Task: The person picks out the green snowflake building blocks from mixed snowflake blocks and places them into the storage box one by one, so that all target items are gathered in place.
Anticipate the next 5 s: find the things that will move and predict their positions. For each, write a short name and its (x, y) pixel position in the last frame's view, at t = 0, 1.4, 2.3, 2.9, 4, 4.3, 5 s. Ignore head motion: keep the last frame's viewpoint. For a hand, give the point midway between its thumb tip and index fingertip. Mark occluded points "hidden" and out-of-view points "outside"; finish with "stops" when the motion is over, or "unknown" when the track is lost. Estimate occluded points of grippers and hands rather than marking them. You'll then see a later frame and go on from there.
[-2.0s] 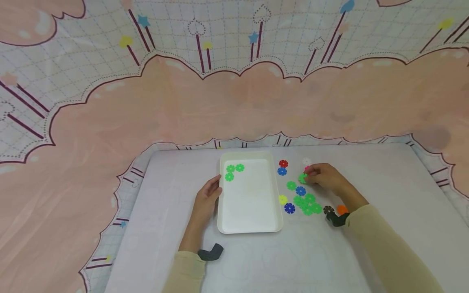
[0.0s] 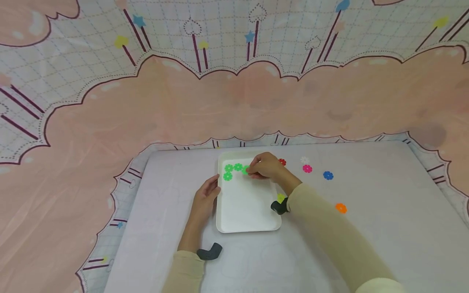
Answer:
green snowflake block: (245, 170) (237, 175) stops
right hand: (243, 170) (236, 176) (236, 176) (236, 176) (239, 169) (244, 166) (269, 173)

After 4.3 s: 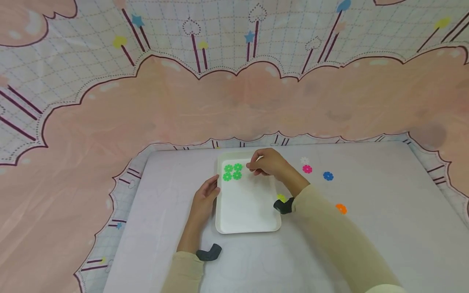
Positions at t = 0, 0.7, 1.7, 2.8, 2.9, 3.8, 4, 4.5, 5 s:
green snowflake block: (302, 203) (302, 203) (302, 203) (302, 201) (301, 200) (287, 183) (281, 181) (262, 180) (246, 183)
right hand: (244, 166) (269, 173) (294, 197) (295, 197) (295, 196) (282, 183) (277, 181) (258, 180) (243, 182)

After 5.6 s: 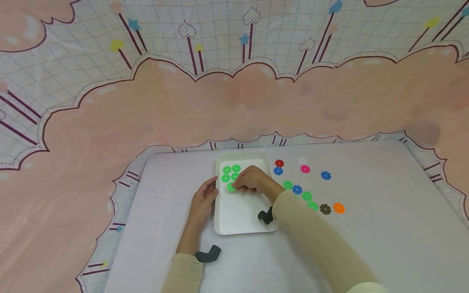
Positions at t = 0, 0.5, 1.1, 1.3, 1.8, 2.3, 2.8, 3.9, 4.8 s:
right hand: (229, 186) (225, 186) (224, 186) (225, 185) (225, 185) (224, 185) (224, 185) (250, 173) (297, 184)

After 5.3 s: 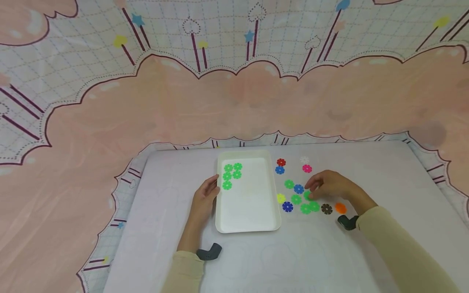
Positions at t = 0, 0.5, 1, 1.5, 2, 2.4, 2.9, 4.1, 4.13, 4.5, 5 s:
green snowflake block: (308, 195) (308, 196) (309, 195) (309, 191) (298, 182) (287, 179) (267, 172) (238, 183) stops
right hand: (301, 193) (302, 196) (303, 194) (302, 188) (294, 181) (282, 177) (263, 171) (235, 183) stops

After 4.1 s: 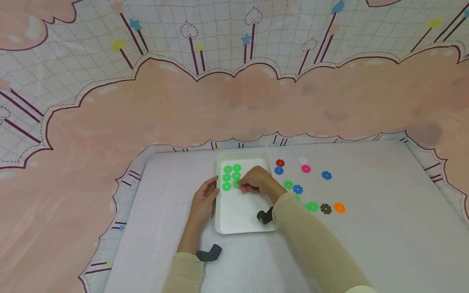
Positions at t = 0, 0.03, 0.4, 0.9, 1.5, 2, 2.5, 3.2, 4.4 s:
right hand: (234, 184) (234, 184) (234, 185) (234, 185) (236, 183) (236, 183) (236, 183) (236, 183) (239, 174)

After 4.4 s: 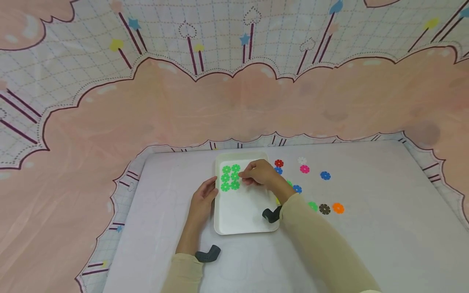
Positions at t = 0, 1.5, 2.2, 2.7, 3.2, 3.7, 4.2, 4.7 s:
green snowflake block: (313, 206) (313, 206) (313, 206) (310, 201) (311, 199) (313, 197) (312, 194) (306, 187)
right hand: (237, 176) (299, 194) (306, 202) (306, 199) (305, 199) (307, 197) (305, 192) (299, 185)

